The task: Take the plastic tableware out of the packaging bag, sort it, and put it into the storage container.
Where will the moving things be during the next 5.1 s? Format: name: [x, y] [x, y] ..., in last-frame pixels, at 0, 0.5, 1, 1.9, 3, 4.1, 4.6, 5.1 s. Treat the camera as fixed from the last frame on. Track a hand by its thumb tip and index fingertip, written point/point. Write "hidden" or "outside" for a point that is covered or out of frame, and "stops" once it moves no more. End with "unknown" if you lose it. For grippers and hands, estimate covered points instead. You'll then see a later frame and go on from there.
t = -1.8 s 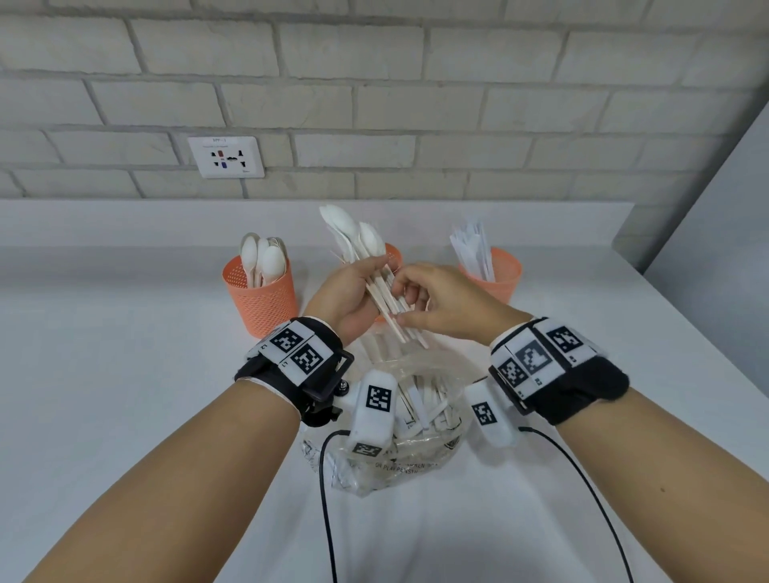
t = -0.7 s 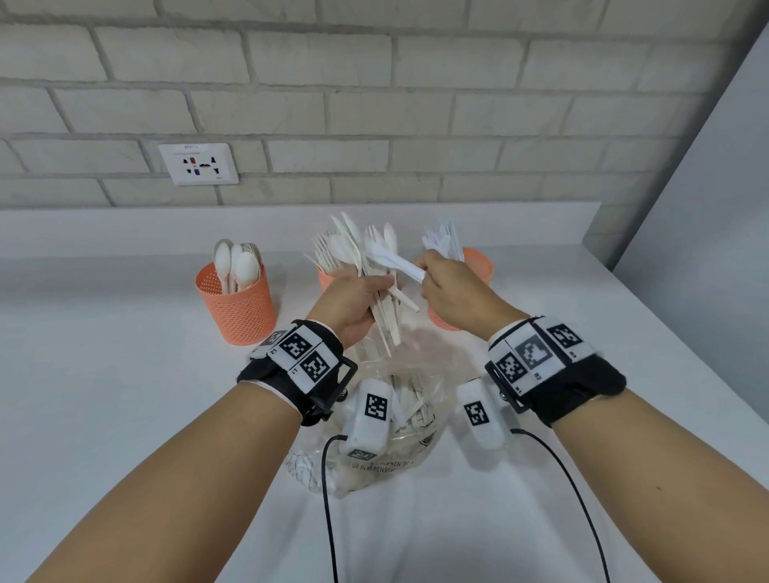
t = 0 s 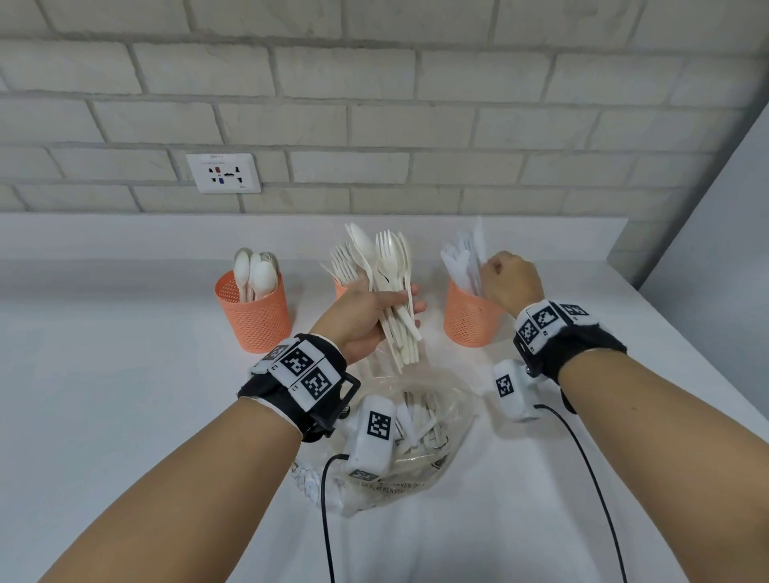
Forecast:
bunch of white plastic cutlery: [389, 295] [377, 288] [369, 278] [329, 298] [252, 288] [279, 298] [282, 283] [282, 277]
white plastic fork: hidden hidden hidden [357, 247] [367, 255] [374, 218] [363, 260] hidden
left hand: [407, 297]/[411, 276] [402, 298]/[416, 280] [386, 303]/[380, 274] [356, 303]/[360, 278] [278, 290]/[270, 297] [307, 286]/[316, 289] [307, 286]/[307, 288] [313, 289]/[312, 309]
right hand: [490, 265]/[489, 272] [391, 260]/[382, 255] [377, 255]/[380, 270] [338, 268]/[333, 271] [373, 234]/[366, 234] [389, 185]/[379, 180] [366, 256]/[363, 251] [300, 266]/[298, 265]

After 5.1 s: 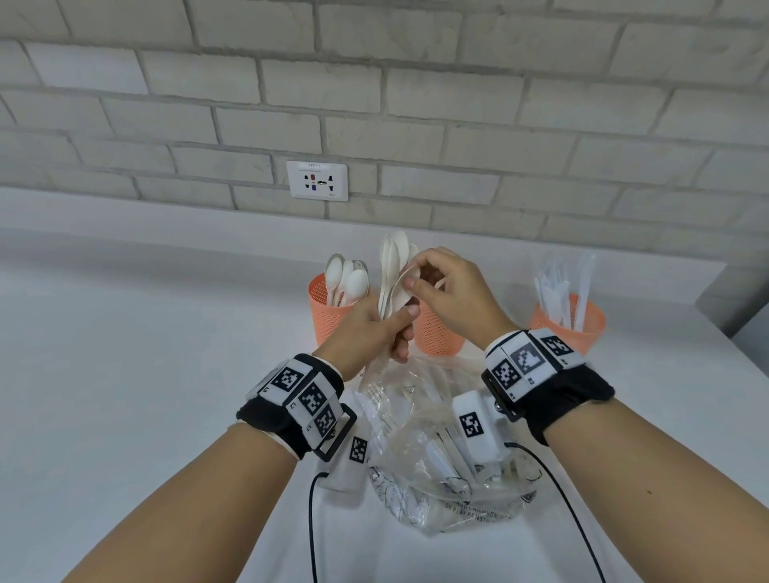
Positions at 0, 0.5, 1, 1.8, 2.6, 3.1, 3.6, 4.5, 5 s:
clear plastic packaging bag: [447, 451] [447, 451] [447, 451] [447, 451] [433, 446] [450, 431] [444, 428] [454, 424] [459, 424]
bunch of white plastic cutlery: [390, 288] [389, 271] [391, 235] [339, 281] hidden hidden hidden hidden hidden
left hand: [419, 303]/[417, 322] [389, 313]/[382, 272] [356, 308]/[304, 248] [364, 309]/[315, 252] [419, 360]/[431, 366] [444, 406]/[472, 372] [442, 417]/[469, 378] [465, 432]/[475, 373] [482, 483]/[471, 410]
right hand: [406, 279]/[407, 279] [355, 283]/[362, 267] [392, 195]/[405, 193] [334, 261]/[326, 246] [444, 384]/[446, 397] [445, 436]/[482, 391] [440, 419]/[460, 377] [455, 431]/[459, 409] [459, 428]/[459, 426]

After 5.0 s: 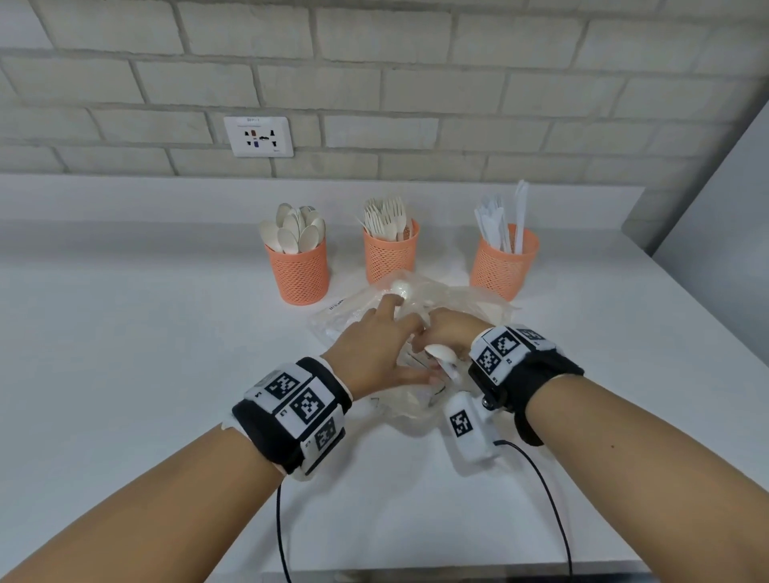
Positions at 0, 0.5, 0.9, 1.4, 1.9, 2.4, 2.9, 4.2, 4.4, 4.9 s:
clear plastic packaging bag: [415, 343] [419, 354] [426, 342] [441, 362] [435, 370] [443, 377] stops
white plastic spoon: hidden [414, 294] hidden hidden hidden [356, 310] [415, 221] hidden hidden hidden
bunch of white plastic cutlery: [442, 358] [454, 359] [455, 347] [479, 366] [477, 311] [483, 277] [455, 244] [399, 234] stops
several white plastic knives: hidden hidden hidden hidden hidden hidden hidden [432, 241] [447, 237] [455, 199]
left hand: [436, 384]/[423, 329] [390, 269]/[402, 268] [452, 359]/[415, 294] [402, 342]/[398, 303] [382, 340]/[389, 309] [394, 298]/[375, 306] [427, 210]/[446, 236] [421, 223]/[434, 219] [423, 223]/[435, 219] [424, 227]/[430, 225]
right hand: [416, 348]/[417, 347] [416, 347]/[425, 353] [419, 336]/[427, 343] [471, 382]/[472, 380] [477, 356]/[474, 349] [469, 293]/[464, 287] [430, 259]/[419, 245] [432, 241]/[425, 238] [439, 230]/[432, 236] [441, 205]/[447, 219]

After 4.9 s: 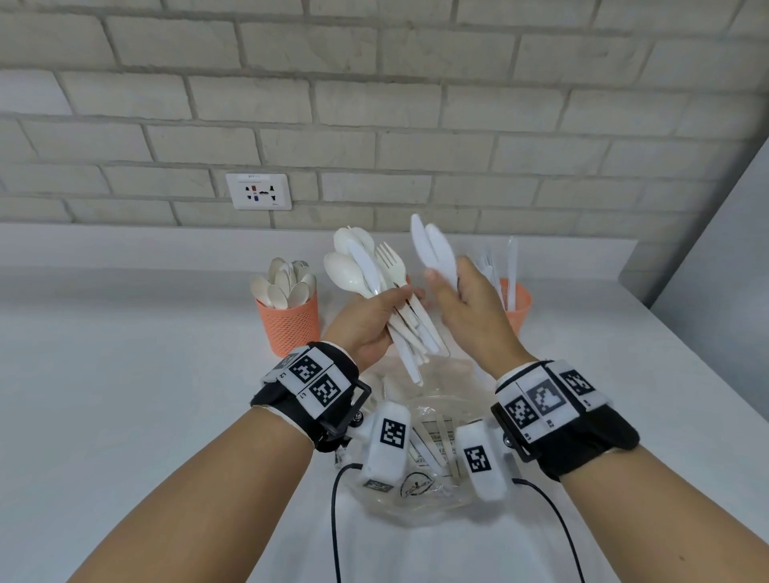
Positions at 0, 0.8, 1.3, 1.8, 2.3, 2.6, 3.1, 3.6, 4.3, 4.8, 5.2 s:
bunch of white plastic cutlery: [384, 295] [393, 304] [408, 300] [397, 288] [396, 291] [395, 295] [406, 293] [393, 262] [379, 267] [388, 271] [387, 272]
several white plastic knives: [440, 264] [422, 256] [450, 278] [501, 250] [544, 217] [497, 274] hidden hidden hidden hidden hidden
left hand: [411, 288]/[419, 284] [424, 314]/[427, 309] [443, 322]/[438, 315] [423, 287]/[427, 292] [423, 292]/[425, 285] [419, 290]/[430, 289] [431, 292]/[446, 289] [421, 251]/[432, 266] [415, 263]/[430, 269] [423, 267]/[428, 254] [418, 270]/[433, 265]
right hand: [425, 270]/[432, 284] [402, 277]/[404, 277] [430, 262]/[424, 275] [497, 227]/[486, 228] [530, 213]/[529, 212] [487, 259]/[484, 269] [439, 237]/[438, 239] [403, 313]/[400, 303] [406, 310]/[402, 277] [416, 277]/[414, 278] [429, 270]/[432, 273]

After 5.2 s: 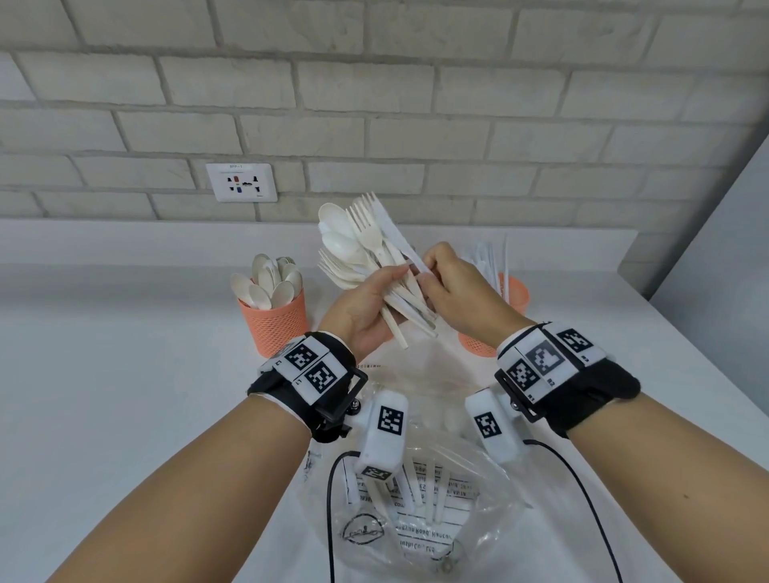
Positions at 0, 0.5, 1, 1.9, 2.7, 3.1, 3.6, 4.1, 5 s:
bunch of white plastic cutlery: [375, 270] [382, 276] [391, 283] [405, 282] [401, 270] [397, 262] [385, 271] [379, 263] [365, 269]
pair of white plastic knives: [402, 240] [405, 256] [415, 255] [491, 211] hidden hidden hidden hidden hidden
few white plastic forks: hidden hidden hidden hidden hidden hidden [410, 277] [400, 252] [389, 268]
left hand: [409, 268]/[425, 263] [393, 254]/[423, 271] [416, 295]/[429, 279] [424, 293]/[433, 292] [425, 288]/[433, 280] [418, 282]/[416, 266] [386, 268]/[414, 268] [387, 262]/[404, 262] [366, 269]/[384, 264]
right hand: [421, 268]/[424, 271] [396, 294]/[398, 286] [414, 277]/[419, 294] [496, 239]/[483, 240] [504, 255]/[508, 222] [377, 275]/[397, 266] [395, 261]/[383, 263] [384, 248]/[384, 252] [383, 253]/[381, 266]

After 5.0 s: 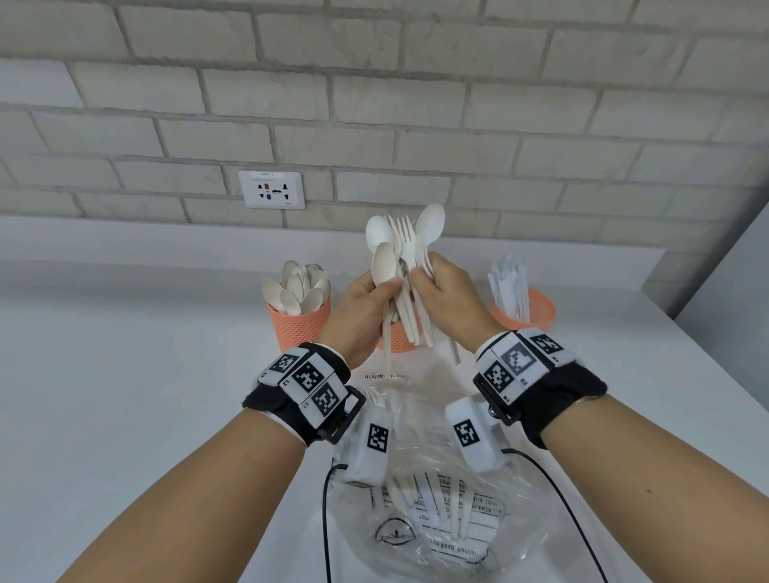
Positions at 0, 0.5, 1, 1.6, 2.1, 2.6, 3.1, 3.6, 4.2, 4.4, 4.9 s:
bunch of white plastic cutlery: [396, 279] [349, 273] [352, 269] [360, 269] [365, 275] [371, 284] [350, 273] [361, 289] [355, 307] [348, 312] [317, 304]
few white plastic forks: [421, 279] [447, 218] [418, 268] hidden hidden hidden hidden hidden hidden hidden hidden
white plastic fork: hidden hidden [353, 262] [360, 261] [361, 270] [375, 281] [421, 254] hidden hidden hidden hidden
left hand: [398, 279]/[416, 275] [360, 278]/[367, 272] [363, 273]/[368, 257] [362, 266]/[374, 265] [368, 298]/[381, 279] [380, 306]/[393, 284] [360, 282]/[373, 279] [373, 281]/[387, 282] [365, 282]/[376, 297] [357, 276]/[369, 308] [315, 243]/[347, 305]
right hand: [416, 264]/[413, 277] [440, 214]/[432, 193] [419, 242]/[415, 239] [370, 259]/[366, 258] [362, 280]/[365, 271] [370, 293]/[371, 285] [418, 262]/[418, 263] [378, 242]/[364, 229] [381, 272]/[356, 259] [363, 265]/[339, 263] [319, 269]/[307, 258]

